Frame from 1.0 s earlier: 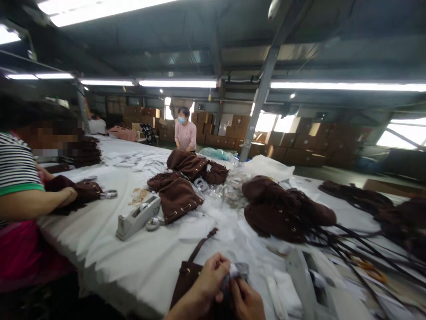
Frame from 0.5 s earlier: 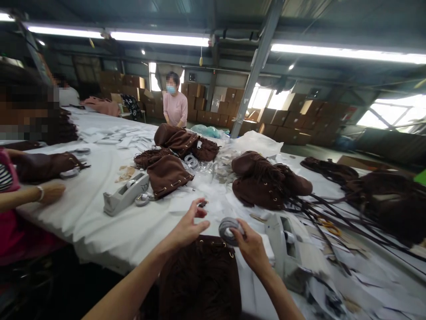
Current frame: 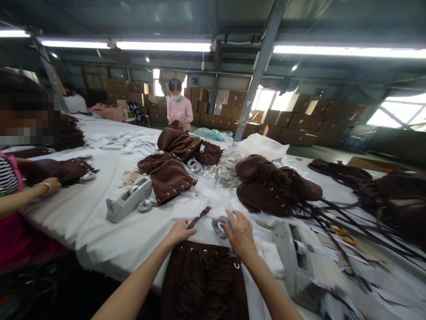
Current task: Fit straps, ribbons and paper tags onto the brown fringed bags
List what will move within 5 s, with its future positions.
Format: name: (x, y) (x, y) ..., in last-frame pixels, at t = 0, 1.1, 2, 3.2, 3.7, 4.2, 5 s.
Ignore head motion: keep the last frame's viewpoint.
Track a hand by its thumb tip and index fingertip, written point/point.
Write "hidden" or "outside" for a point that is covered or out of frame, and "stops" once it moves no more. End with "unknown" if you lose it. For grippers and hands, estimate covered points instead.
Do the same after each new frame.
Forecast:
brown fringed bag: (203, 284) (207, 289) (211, 282) hidden (177, 247) (202, 280) (193, 301)
left hand: (197, 230)/(192, 227) (204, 268)/(204, 262) (205, 253)/(205, 255) unknown
right hand: (223, 224)/(225, 214) (228, 267)/(223, 258) (257, 230)/(256, 227) unknown

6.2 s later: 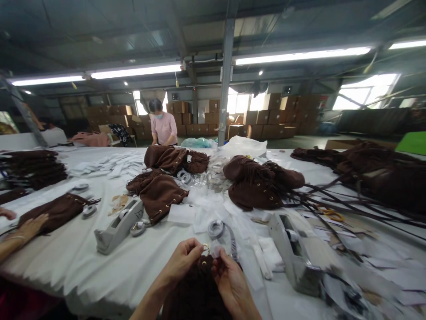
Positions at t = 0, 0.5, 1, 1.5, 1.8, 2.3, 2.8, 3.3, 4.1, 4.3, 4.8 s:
brown fringed bag: (196, 293) (199, 298) (168, 269) (194, 290) (196, 294) (197, 300) (197, 297) (195, 286) (193, 280) (195, 276) (195, 277)
white tissue paper sleeve: (216, 252) (215, 252) (204, 243) (195, 235) (197, 237) (199, 238) (204, 233) (203, 230) (202, 225) (197, 218) (198, 216)
left hand: (203, 244)/(200, 254) (207, 249)/(206, 254) (201, 242)/(204, 234) (189, 232)/(193, 240) (189, 234)/(192, 242) (190, 234)/(192, 243) (201, 243)/(205, 237) (196, 235)/(200, 242) (194, 232)/(198, 231) (191, 225)/(191, 229) (193, 229)/(196, 224)

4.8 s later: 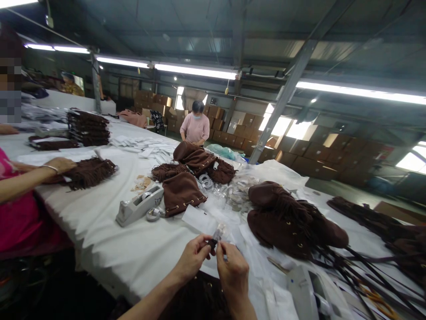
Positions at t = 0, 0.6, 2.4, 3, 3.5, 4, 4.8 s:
brown fringed bag: (203, 300) (199, 294) hidden hidden hidden (178, 303) (192, 282)
white tissue paper sleeve: (221, 234) (220, 227) hidden hidden (191, 240) (193, 244) (231, 200)
left hand: (213, 245)/(215, 241) (207, 233)/(204, 225) unknown

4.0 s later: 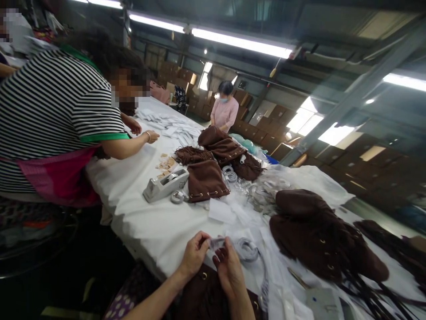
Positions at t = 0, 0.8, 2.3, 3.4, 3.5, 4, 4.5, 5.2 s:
brown fringed bag: (203, 298) (228, 289) (220, 282) (229, 304) (229, 306) (216, 291) (210, 286) (209, 285)
white tissue paper sleeve: (221, 243) (282, 212) (245, 241) (257, 239) (257, 242) (244, 243) (237, 241) (224, 238)
left hand: (210, 239)/(210, 242) (233, 231)/(232, 231) (210, 241)/(216, 240) (248, 245)/(241, 257) (248, 247)/(240, 258) (234, 246)/(236, 241) (228, 239)/(222, 245) (228, 232)/(221, 235)
right hand: (226, 238)/(220, 242) (261, 209)/(257, 211) (258, 234)/(254, 231) (278, 246)/(278, 237) (269, 254)/(276, 236) (252, 248)/(249, 236) unknown

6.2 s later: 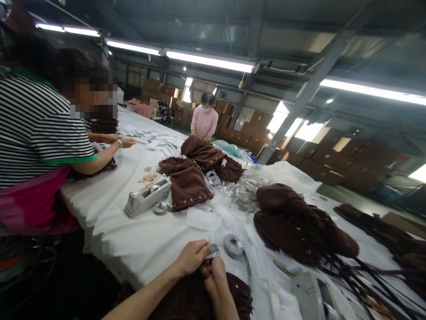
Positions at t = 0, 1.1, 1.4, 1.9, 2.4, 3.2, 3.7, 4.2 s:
brown fringed bag: (196, 300) (199, 300) (202, 283) (231, 299) (201, 300) (203, 303) (206, 300) (208, 302)
white tissue paper sleeve: (212, 251) (209, 242) (209, 243) (212, 243) (213, 248) (218, 251) (212, 243) (215, 248)
left hand: (210, 247)/(212, 252) (212, 242)/(206, 244) (213, 240)/(204, 244) (213, 242)/(205, 247) (215, 249)/(211, 246) (219, 258)/(213, 254) (214, 239)/(205, 246) (217, 246)/(210, 254)
right hand: (206, 247)/(208, 254) (212, 252)/(211, 247) (208, 250)/(207, 244) (209, 250)/(205, 256) (214, 249)/(210, 254) (221, 253)/(217, 253) (219, 252)/(222, 240) (213, 252)/(210, 246)

